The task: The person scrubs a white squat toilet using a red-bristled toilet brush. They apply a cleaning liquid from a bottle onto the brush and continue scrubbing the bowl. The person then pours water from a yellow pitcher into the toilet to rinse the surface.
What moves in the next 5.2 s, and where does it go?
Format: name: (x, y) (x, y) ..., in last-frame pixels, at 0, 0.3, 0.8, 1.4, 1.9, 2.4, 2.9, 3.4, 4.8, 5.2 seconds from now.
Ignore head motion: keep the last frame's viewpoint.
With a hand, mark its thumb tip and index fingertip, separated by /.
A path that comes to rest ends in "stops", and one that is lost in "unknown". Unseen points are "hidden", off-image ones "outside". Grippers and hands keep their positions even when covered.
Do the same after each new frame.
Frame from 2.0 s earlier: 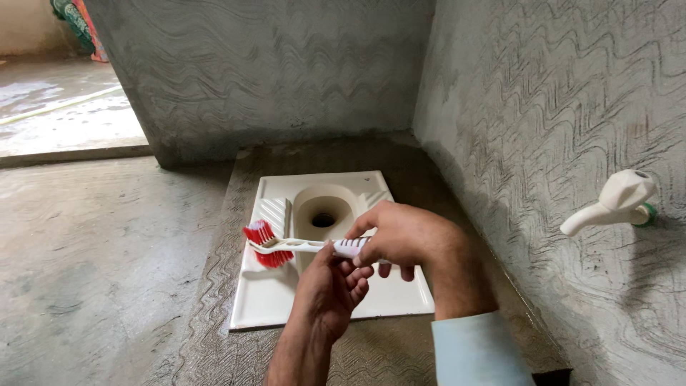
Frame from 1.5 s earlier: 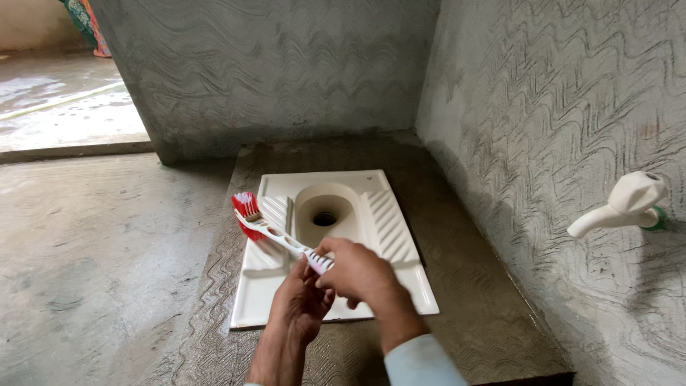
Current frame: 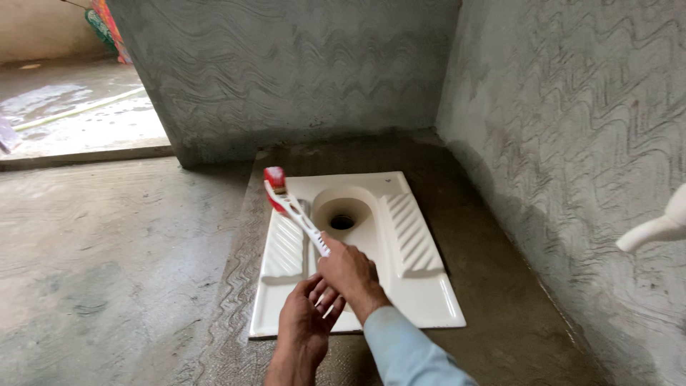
white toilet brush with red bristles: (307, 224) (318, 214) (300, 214) (318, 211) (350, 203) (417, 207) (400, 207) (429, 214) (502, 275) (479, 253)
left hand: (312, 280)/(324, 275) (302, 283)/(316, 278) (294, 294)/(309, 287) (300, 290)/(314, 284) (309, 288)/(323, 283) (325, 287)/(338, 283) (329, 288)/(342, 283) (356, 285)/(368, 280) (475, 286)/(498, 295) (486, 248)/(468, 193)
right hand: (328, 260)/(324, 232) (333, 239)/(332, 220) (314, 240)/(314, 218) (332, 240)/(328, 217) (365, 231)/(364, 211) (424, 236)/(427, 218) (414, 235)/(415, 214) (460, 238)/(453, 217) (518, 278)/(508, 267) (455, 248)/(462, 248)

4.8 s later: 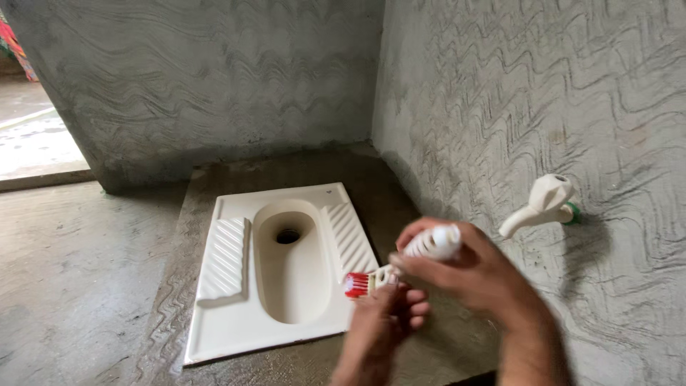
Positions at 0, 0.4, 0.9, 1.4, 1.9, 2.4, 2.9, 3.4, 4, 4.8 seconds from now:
white toilet brush with red bristles: (401, 266) (376, 248) (363, 244) (348, 242) (346, 239) (356, 233) (352, 228) (334, 234) (308, 234) (278, 229)
left hand: (386, 280)/(406, 286) (372, 242)/(358, 195) (379, 243)/(368, 212) (360, 237)/(347, 206) (364, 241)/(350, 208) (372, 235)/(356, 202) (370, 230)/(353, 192) (344, 226)/(325, 187) (317, 224)/(301, 186) (300, 224)/(285, 188)
right hand: (401, 265)/(400, 258) (361, 246)/(370, 246) (339, 239)/(345, 246) (330, 243)/(339, 249) (333, 244)/(342, 251) (334, 242)/(343, 249) (320, 240)/(324, 250) (311, 241)/(319, 248) (288, 236)/(297, 238) (256, 233)/(258, 217)

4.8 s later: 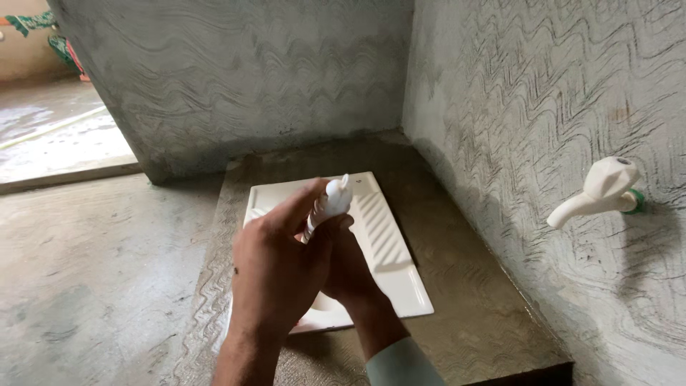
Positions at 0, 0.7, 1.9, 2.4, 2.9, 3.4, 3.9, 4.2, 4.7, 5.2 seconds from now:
white toilet brush with red bristles: (319, 222) (320, 227) (301, 279) (325, 263) (319, 272) (330, 268) (336, 265) (342, 267) (325, 272) (322, 268)
left hand: (344, 218)/(328, 181) (336, 230)/(327, 192) (387, 276)/(378, 246) (378, 267)/(380, 237) (398, 255)/(370, 265) (377, 274)/(377, 233) (359, 251)/(352, 230) (359, 260)/(358, 244) (347, 265)/(349, 251) (344, 258)/(340, 242)
right hand: (296, 226)/(296, 210) (291, 237)/(297, 214) (301, 264)/(318, 240) (311, 267)/(325, 245) (310, 267)/(324, 248) (307, 279)/(321, 261) (319, 279)/(331, 262) (324, 282)/(336, 265) (314, 290)/(328, 270) (323, 287)/(321, 267)

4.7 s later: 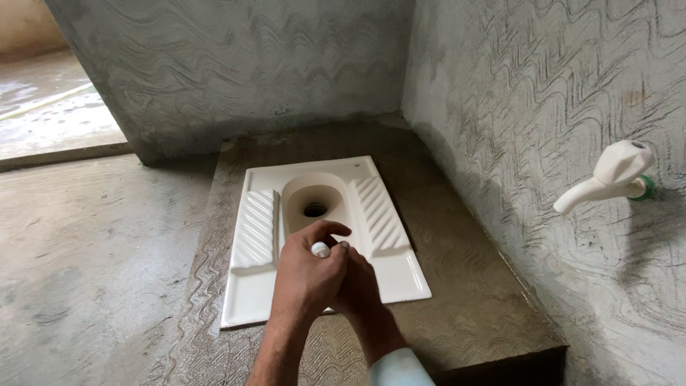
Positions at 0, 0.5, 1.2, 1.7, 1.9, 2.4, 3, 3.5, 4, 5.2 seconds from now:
white toilet brush with red bristles: (320, 253) (318, 249) (322, 259) (319, 251) (317, 251) (304, 257) (300, 248) (308, 251) (313, 258) (323, 258)
left hand: (343, 245)/(345, 231) (340, 239)/(336, 222) (343, 247)/(331, 239) (339, 255)/(330, 247) (333, 254)/(327, 244) (310, 251)/(311, 250) (313, 243)/(309, 243) (319, 246)/(315, 250) (324, 250)/(318, 255) (357, 273)/(345, 272)
right hand: (309, 271)/(324, 251) (318, 269)/(317, 248) (337, 236)/(317, 254) (344, 251)/(322, 260) (339, 252)/(318, 261) (312, 256)/(300, 263) (306, 264)/(301, 265) (314, 268)/(313, 275) (314, 252)/(306, 268) (340, 259)/(330, 265)

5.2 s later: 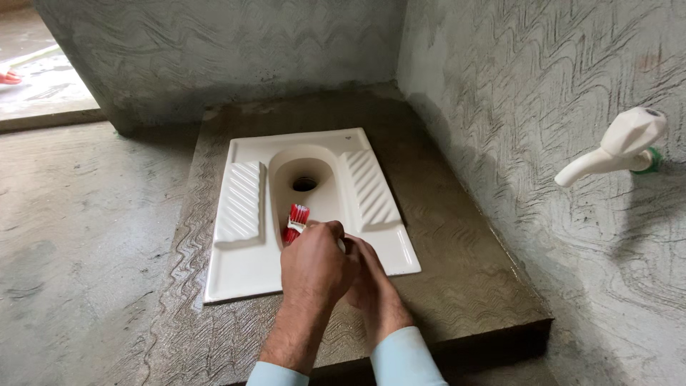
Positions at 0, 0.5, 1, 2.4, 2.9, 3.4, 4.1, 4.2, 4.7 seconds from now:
white toilet brush with red bristles: (316, 233) (305, 226) (300, 222) (304, 255) (272, 187) (284, 164) (277, 140) (273, 145) (274, 149)
left hand: (351, 248)/(339, 247) (320, 236)/(315, 230) (308, 241)/(286, 220) (206, 303)/(223, 325) (226, 147)/(249, 202) (263, 159)/(293, 189) (244, 144)/(258, 177) (230, 154)/(247, 180) (234, 155)/(244, 192)
right hand: (333, 234)/(323, 240) (302, 229)/(294, 238) (300, 226)/(297, 238) (305, 280)/(300, 299) (261, 229)/(273, 237) (293, 175)/(282, 204) (269, 132)/(257, 166) (242, 144)/(260, 159) (260, 142)/(254, 177)

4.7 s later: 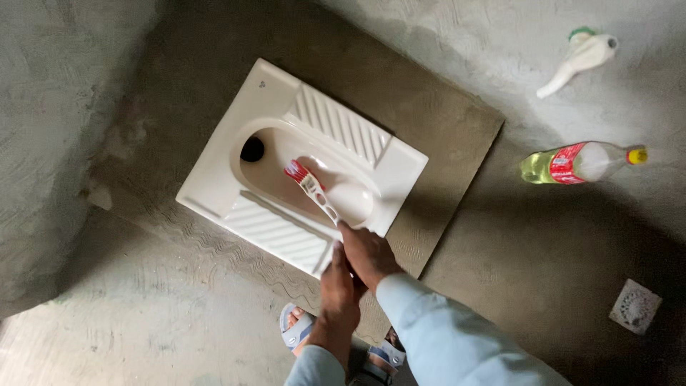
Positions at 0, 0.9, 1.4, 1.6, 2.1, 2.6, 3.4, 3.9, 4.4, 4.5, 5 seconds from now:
white toilet brush with red bristles: (328, 210) (372, 257) (327, 262) (352, 258) (324, 254) (343, 258) (339, 262) (338, 258) (316, 268) (287, 272) (311, 322)
left hand: (336, 248)/(358, 249) (368, 304)/(387, 314) (316, 305)/(337, 317) (325, 321)/(342, 325) (296, 318)/(313, 327) (291, 319)/(310, 327) (279, 319)/(302, 329) (271, 317)/(294, 324) (263, 326)/(281, 331) (263, 319)/(283, 323) (298, 373)/outside
right hand: (343, 227)/(349, 237) (379, 287)/(376, 278) (335, 291)/(333, 277) (356, 288)/(359, 276) (329, 278)/(327, 271) (343, 292)/(351, 290) (331, 293)/(342, 279) (344, 286)/(347, 273) (307, 305)/(320, 288) (287, 300)/(294, 286) outside/(291, 372)

